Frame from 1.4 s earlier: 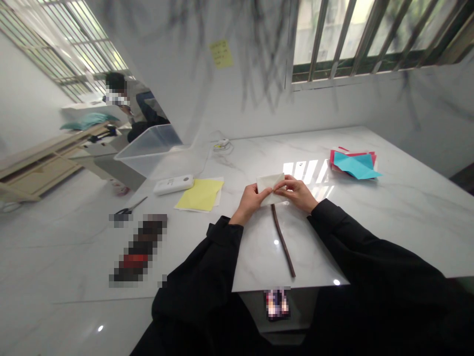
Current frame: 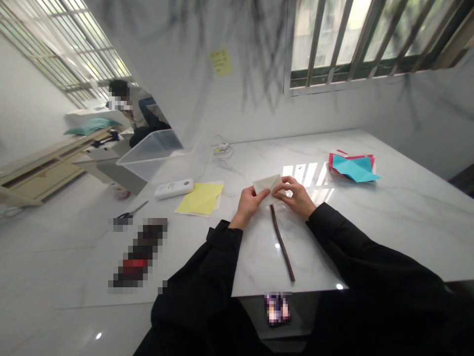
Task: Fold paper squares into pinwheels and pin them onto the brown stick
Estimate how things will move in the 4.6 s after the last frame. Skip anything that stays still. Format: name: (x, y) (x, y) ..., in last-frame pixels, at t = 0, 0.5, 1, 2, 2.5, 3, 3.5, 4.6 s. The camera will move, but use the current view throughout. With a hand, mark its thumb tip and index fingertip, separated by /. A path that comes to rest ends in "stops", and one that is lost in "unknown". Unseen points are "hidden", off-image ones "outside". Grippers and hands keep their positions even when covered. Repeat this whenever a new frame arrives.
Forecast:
right hand: (274, 194)/(273, 194) (274, 192)/(273, 192) (275, 192)/(275, 192) (273, 189)/(279, 190) (273, 190)/(276, 183) (273, 190)/(273, 184) (272, 191)/(273, 186) (272, 193)/(276, 191)

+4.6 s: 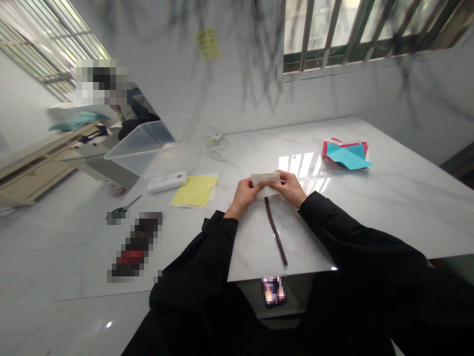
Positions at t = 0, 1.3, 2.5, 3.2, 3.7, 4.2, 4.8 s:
white folded paper square: (266, 182) (268, 182) (277, 177) (281, 176) (282, 175) (282, 175) (275, 174)
brown stick: (276, 231) (276, 231) (244, 212) stops
left hand: (268, 181)/(267, 182) (263, 175)/(264, 179) (264, 185)/(262, 176) (269, 191)/(269, 182) stops
right hand: (264, 183)/(269, 182) (268, 182)/(267, 177) (277, 175)/(278, 175) (279, 175)/(277, 176) (277, 176)/(277, 175) (276, 177)/(277, 175) (277, 177)/(276, 170)

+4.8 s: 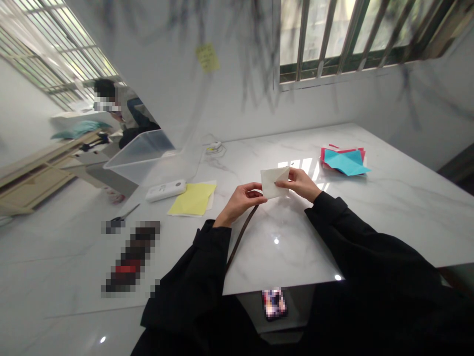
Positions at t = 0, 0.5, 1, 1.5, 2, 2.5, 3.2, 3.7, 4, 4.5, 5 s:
white folded paper square: (274, 182) (278, 177) (286, 170) (267, 156) stops
brown stick: (245, 223) (248, 221) (251, 212) (249, 206) stops
left hand: (269, 200)/(268, 191) (269, 196)/(267, 182) (266, 199)/(268, 198) (258, 190)/(259, 189) stops
right hand: (276, 184)/(275, 177) (279, 179)/(278, 171) (288, 172)/(289, 165) (290, 165)/(292, 160) (281, 177)/(288, 188) (282, 178)/(280, 173) (280, 182)/(276, 186) (276, 185)/(271, 188) (283, 179)/(283, 169) (281, 184)/(276, 180) (275, 188)/(271, 192)

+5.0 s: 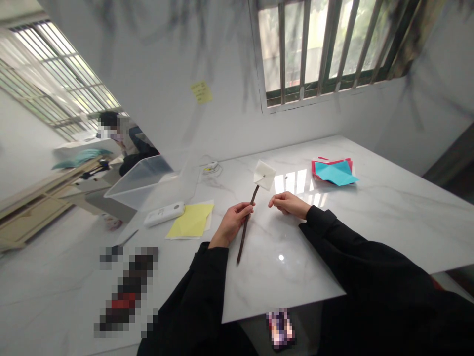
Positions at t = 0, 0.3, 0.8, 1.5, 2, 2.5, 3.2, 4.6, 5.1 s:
white folded paper square: (264, 176) (238, 163) (242, 174) (237, 195) (238, 195) (244, 198) (252, 199) (258, 196) (256, 200)
brown stick: (246, 223) (249, 219) (263, 226) (271, 246) (267, 248) (274, 255) (273, 267) (267, 265) (267, 265)
small metal pin: (264, 176) (239, 163) (243, 174) (238, 195) (239, 195) (245, 199) (253, 200) (259, 196) (256, 200)
left hand: (255, 207)/(256, 204) (248, 202)/(248, 198) (244, 197)/(247, 196) (236, 196)/(234, 194) (238, 196)/(236, 196) (242, 197)/(243, 196) (253, 199)/(253, 198) (249, 196)/(252, 196) (255, 201)/(253, 197)
right hand: (271, 204)/(269, 208) (263, 210)/(262, 214) (264, 238)/(268, 243) (278, 258)/(281, 262) (272, 247)/(264, 250) (260, 203)/(258, 208) (262, 207)/(261, 205) (266, 200)/(269, 200) (263, 202)/(265, 203)

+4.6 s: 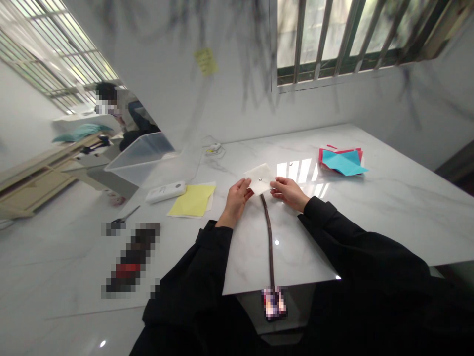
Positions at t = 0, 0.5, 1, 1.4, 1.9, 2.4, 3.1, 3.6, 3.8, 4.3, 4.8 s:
white folded paper square: (260, 180) (258, 184) (256, 184) (257, 185) (259, 186) (259, 188) (252, 182) (249, 177) (249, 179) (256, 174) (259, 177)
left hand: (252, 179)/(254, 180) (257, 185)/(255, 181) (261, 186)/(258, 182) (262, 187)/(260, 184) (263, 187)/(261, 183) (264, 189)/(261, 183) (252, 182)/(250, 181) (238, 179)/(241, 179) (240, 178)/(242, 178) (259, 187)/(245, 173) (255, 182)/(252, 184)
right hand: (268, 184)/(271, 184) (265, 186)/(267, 187) (264, 189)/(261, 183) (264, 189)/(262, 187) (264, 190)/(261, 189) (263, 189)/(264, 190) (278, 179)/(276, 181) (281, 170)/(278, 171) (263, 180)/(267, 163) (264, 181)/(262, 178) (266, 182)/(276, 157)

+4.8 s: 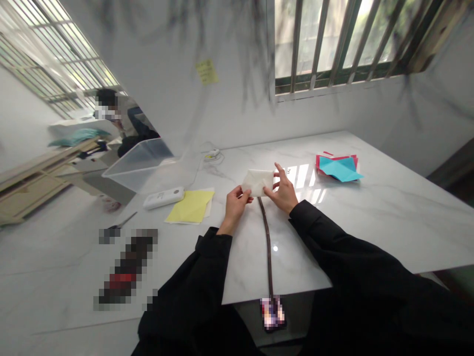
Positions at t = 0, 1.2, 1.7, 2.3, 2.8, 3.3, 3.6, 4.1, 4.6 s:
white folded paper square: (258, 183) (256, 185) (262, 188) (264, 186) (229, 180) (186, 172) (187, 209) (183, 211) (185, 208)
left hand: (254, 188)/(251, 190) (246, 187)/(243, 183) (249, 186)/(246, 189) (250, 191)/(244, 184) (241, 190)/(240, 186) (251, 199)/(250, 191) (252, 197)/(253, 192) stops
right hand: (265, 188)/(275, 163) (272, 184)/(268, 171) (274, 172)/(270, 180) (274, 176)/(267, 177) unknown

